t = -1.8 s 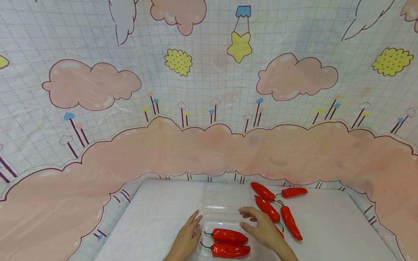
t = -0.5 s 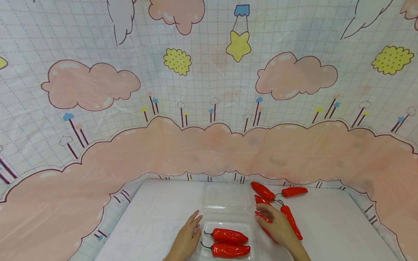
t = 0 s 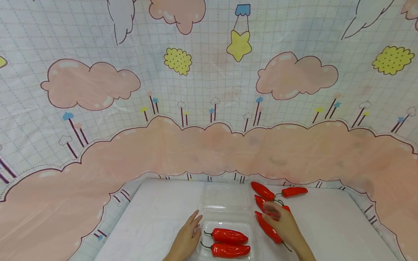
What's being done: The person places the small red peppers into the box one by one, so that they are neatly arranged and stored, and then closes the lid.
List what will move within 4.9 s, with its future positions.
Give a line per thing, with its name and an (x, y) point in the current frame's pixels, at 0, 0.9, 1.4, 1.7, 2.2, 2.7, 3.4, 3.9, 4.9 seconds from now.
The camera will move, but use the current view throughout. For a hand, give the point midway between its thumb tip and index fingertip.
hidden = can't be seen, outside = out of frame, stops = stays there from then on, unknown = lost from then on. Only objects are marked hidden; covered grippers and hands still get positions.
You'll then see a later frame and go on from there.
right hand: (258, 209) (275, 207) (280, 206) (283, 208) (285, 210) (284, 214) (286, 218) (286, 218) (286, 209)

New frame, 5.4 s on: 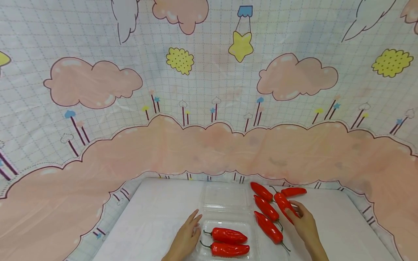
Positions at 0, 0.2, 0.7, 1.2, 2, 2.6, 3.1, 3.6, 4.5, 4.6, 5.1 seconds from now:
small red pepper: (285, 207) (284, 205) (278, 204) (272, 205) (258, 209) (251, 214) (245, 217) (240, 219) (232, 222) stops
right hand: (283, 204) (281, 203) (275, 202) (267, 203) (254, 206) (246, 210) (239, 214) (234, 218) (227, 222) stops

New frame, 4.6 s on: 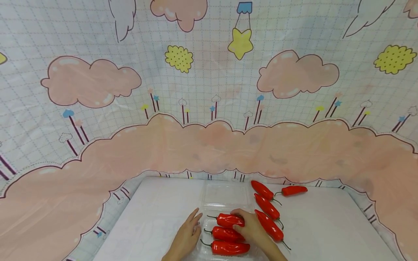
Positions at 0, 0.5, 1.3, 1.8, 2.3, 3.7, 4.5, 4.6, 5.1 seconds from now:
right hand: (227, 221) (226, 220) (228, 216) (232, 215) (238, 212) (260, 210) (267, 211) (267, 212) (263, 220)

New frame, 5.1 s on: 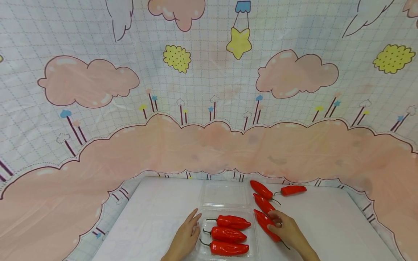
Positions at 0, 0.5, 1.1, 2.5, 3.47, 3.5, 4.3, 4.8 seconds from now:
small red pepper: (268, 226) (267, 225) (268, 225) (269, 212) stops
right hand: (262, 220) (262, 225) (264, 229) (272, 211) (275, 203) (275, 203) (273, 198) (270, 197)

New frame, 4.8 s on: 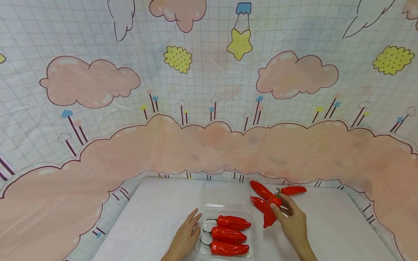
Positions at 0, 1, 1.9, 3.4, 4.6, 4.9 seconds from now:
small red pepper: (272, 210) (260, 216) (248, 218) (232, 220) (230, 223) (230, 224)
right hand: (270, 197) (256, 202) (239, 205) (220, 213) (213, 220) (213, 221)

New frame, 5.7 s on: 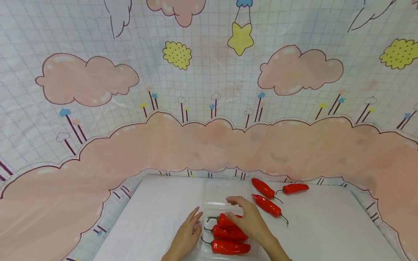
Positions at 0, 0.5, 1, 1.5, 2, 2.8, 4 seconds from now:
right hand: (221, 206) (230, 200) (241, 197) (252, 195) (267, 192) (278, 189) (282, 188)

